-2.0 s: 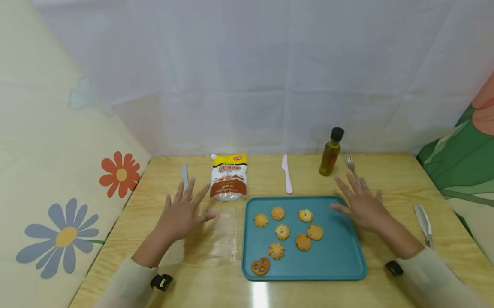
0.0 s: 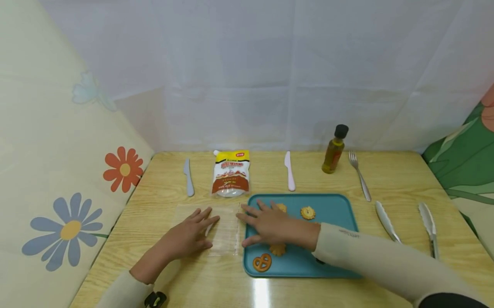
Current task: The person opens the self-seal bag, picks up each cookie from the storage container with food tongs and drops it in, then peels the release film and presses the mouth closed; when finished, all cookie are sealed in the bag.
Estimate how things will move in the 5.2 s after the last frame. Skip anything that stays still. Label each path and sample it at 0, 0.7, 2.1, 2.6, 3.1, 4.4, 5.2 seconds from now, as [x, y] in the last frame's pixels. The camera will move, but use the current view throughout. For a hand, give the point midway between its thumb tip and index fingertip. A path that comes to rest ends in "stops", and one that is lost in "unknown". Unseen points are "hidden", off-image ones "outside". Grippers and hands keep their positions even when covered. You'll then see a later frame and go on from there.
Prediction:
left hand: [202, 228] [201, 225] [181, 226] [179, 226] [178, 224] [172, 218] [172, 218]

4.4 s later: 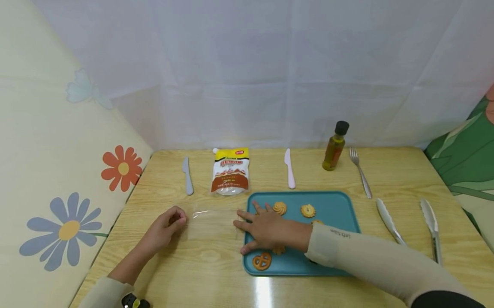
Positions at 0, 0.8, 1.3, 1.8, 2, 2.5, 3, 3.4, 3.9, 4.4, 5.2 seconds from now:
white food tongs: [416, 236] [416, 236] [416, 236] [416, 236] [416, 236] [416, 236] [421, 246] [421, 245] [426, 241] [423, 230] [360, 213]

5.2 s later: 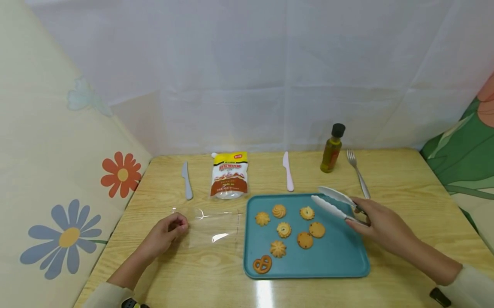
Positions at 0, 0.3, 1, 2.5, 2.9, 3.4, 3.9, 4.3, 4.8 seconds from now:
white food tongs: [357, 214] [336, 213] [317, 211] [312, 210] [311, 209] [305, 207] [281, 212] [267, 216] [259, 219]
round swirl butter cookie: [279, 211] [279, 211] [279, 211] [279, 211] [279, 211] [273, 209] [250, 217] [237, 222] [229, 225]
right hand: [329, 207] [310, 208] [290, 208] [284, 209] [285, 209] [279, 207] [257, 214] [242, 217] [235, 219]

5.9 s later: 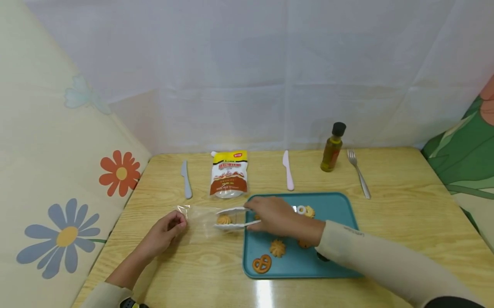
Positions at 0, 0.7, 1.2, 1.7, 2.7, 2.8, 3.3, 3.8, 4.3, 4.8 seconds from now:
white food tongs: [254, 216] [253, 217] [259, 218] [263, 216] [250, 221] [251, 221] [256, 222] [249, 222] [256, 221] [270, 218]
round swirl butter cookie: [225, 221] [232, 222] [235, 223] [236, 222] [222, 228] [223, 228] [228, 228] [220, 229] [225, 229] [223, 234]
left hand: [172, 222] [181, 218] [185, 225] [185, 223] [183, 222] [181, 222] [178, 220] [182, 222] stops
right hand: [229, 216] [230, 217] [234, 219] [238, 218] [227, 223] [228, 223] [232, 223] [226, 223] [232, 222] [247, 218]

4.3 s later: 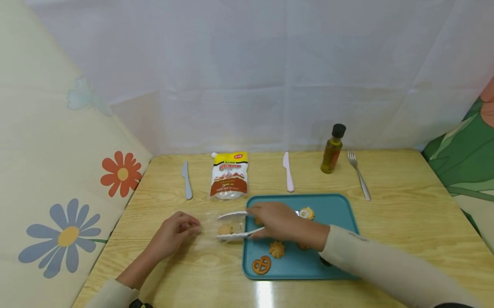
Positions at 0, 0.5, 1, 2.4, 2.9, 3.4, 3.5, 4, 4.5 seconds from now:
white food tongs: [255, 222] [269, 219] [299, 216] [340, 212] [339, 211] [338, 211] [337, 212] [335, 212] [317, 209]
ring-shaped ridged cookie: [307, 213] [307, 213] [307, 213] [307, 213] [306, 211] [307, 210] [306, 211] [304, 211] [285, 210]
right hand: [232, 223] [247, 219] [276, 214] [314, 211] [313, 210] [312, 211] [311, 212] [310, 211] [292, 210]

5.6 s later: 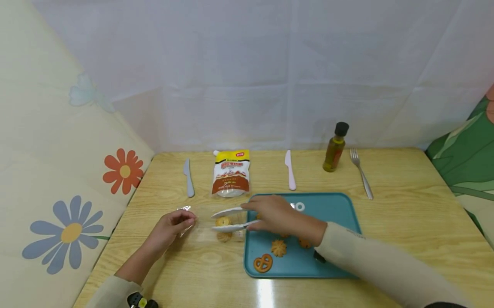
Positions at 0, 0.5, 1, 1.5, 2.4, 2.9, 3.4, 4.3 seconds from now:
white food tongs: [251, 216] [243, 217] [245, 217] [264, 214] [326, 213] [362, 222] [360, 223] [354, 218]
right hand: [228, 217] [219, 218] [223, 217] [241, 214] [304, 209] [335, 220] [333, 222] [328, 218]

